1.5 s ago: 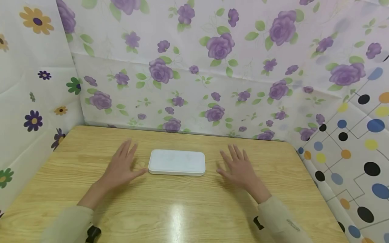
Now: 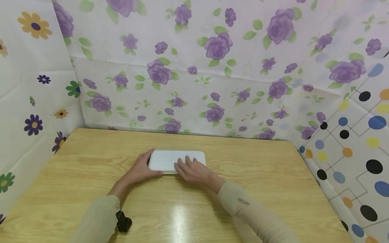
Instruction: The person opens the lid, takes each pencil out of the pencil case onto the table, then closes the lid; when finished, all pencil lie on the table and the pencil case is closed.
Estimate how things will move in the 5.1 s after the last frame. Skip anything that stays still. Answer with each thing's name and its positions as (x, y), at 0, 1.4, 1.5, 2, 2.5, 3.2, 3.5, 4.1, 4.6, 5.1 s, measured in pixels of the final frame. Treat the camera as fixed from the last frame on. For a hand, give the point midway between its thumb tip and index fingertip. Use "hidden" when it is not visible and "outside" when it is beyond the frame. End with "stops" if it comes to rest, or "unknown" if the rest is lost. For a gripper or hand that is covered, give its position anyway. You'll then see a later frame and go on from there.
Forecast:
right hand: (177, 165) (200, 143) (201, 140) (203, 134) (202, 135) (203, 134) (205, 135) (189, 154) (183, 158) (184, 158)

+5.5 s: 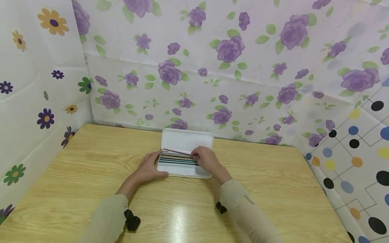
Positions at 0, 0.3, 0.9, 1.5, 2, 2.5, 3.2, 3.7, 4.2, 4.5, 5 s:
red pencil: (185, 153) (188, 145) (204, 137) (219, 143) (221, 155) stops
right hand: (191, 155) (194, 151) (203, 146) (217, 147) (218, 157) (217, 158) (218, 158) (217, 158) (217, 157) (216, 151) (195, 155)

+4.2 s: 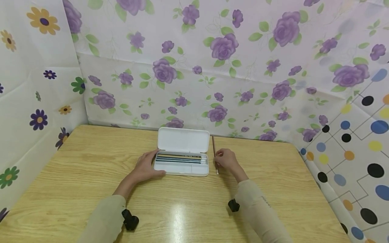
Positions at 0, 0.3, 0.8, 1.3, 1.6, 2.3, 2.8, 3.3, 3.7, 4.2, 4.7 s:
dark blue pencil: hidden hidden hidden (181, 157) (181, 157) (181, 156) (183, 143) (199, 136) (211, 137) (223, 150) (221, 155)
right hand: (213, 155) (212, 149) (191, 153) (185, 157) (184, 158) (186, 155) (189, 150) (200, 144) (210, 144) (221, 151) (218, 156)

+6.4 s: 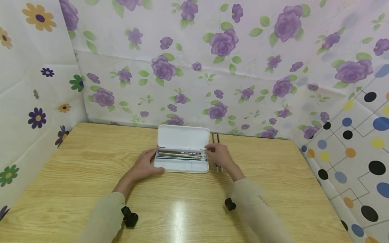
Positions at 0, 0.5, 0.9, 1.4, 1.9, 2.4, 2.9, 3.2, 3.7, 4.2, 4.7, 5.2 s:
yellow pencil: (181, 155) (181, 155) (181, 155) (182, 155) (189, 141) (204, 133) (220, 139) (225, 146) (224, 152) stops
right hand: (203, 149) (189, 153) (187, 156) (187, 156) (193, 147) (206, 141) (218, 143) (223, 149) (223, 153) (222, 153) (222, 153) (222, 149)

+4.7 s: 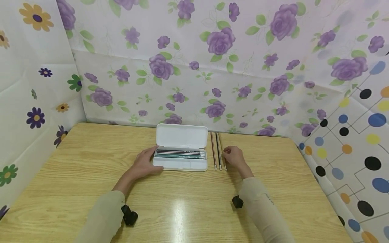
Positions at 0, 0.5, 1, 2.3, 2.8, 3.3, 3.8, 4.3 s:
teal green pencil: (180, 155) (180, 155) (180, 155) (179, 156) (182, 148) (197, 135) (213, 137) (223, 144)
right hand: (221, 151) (221, 147) (202, 148) (183, 156) (187, 149) (198, 141) (211, 139) (221, 144)

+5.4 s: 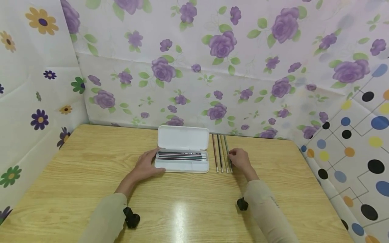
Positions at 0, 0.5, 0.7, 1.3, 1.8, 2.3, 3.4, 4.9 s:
gray and black striped pencil: hidden hidden hidden (181, 158) (181, 158) (181, 157) (190, 143) (233, 152)
right hand: (226, 153) (224, 149) (218, 148) (192, 155) (188, 159) (187, 159) (196, 149) (231, 154)

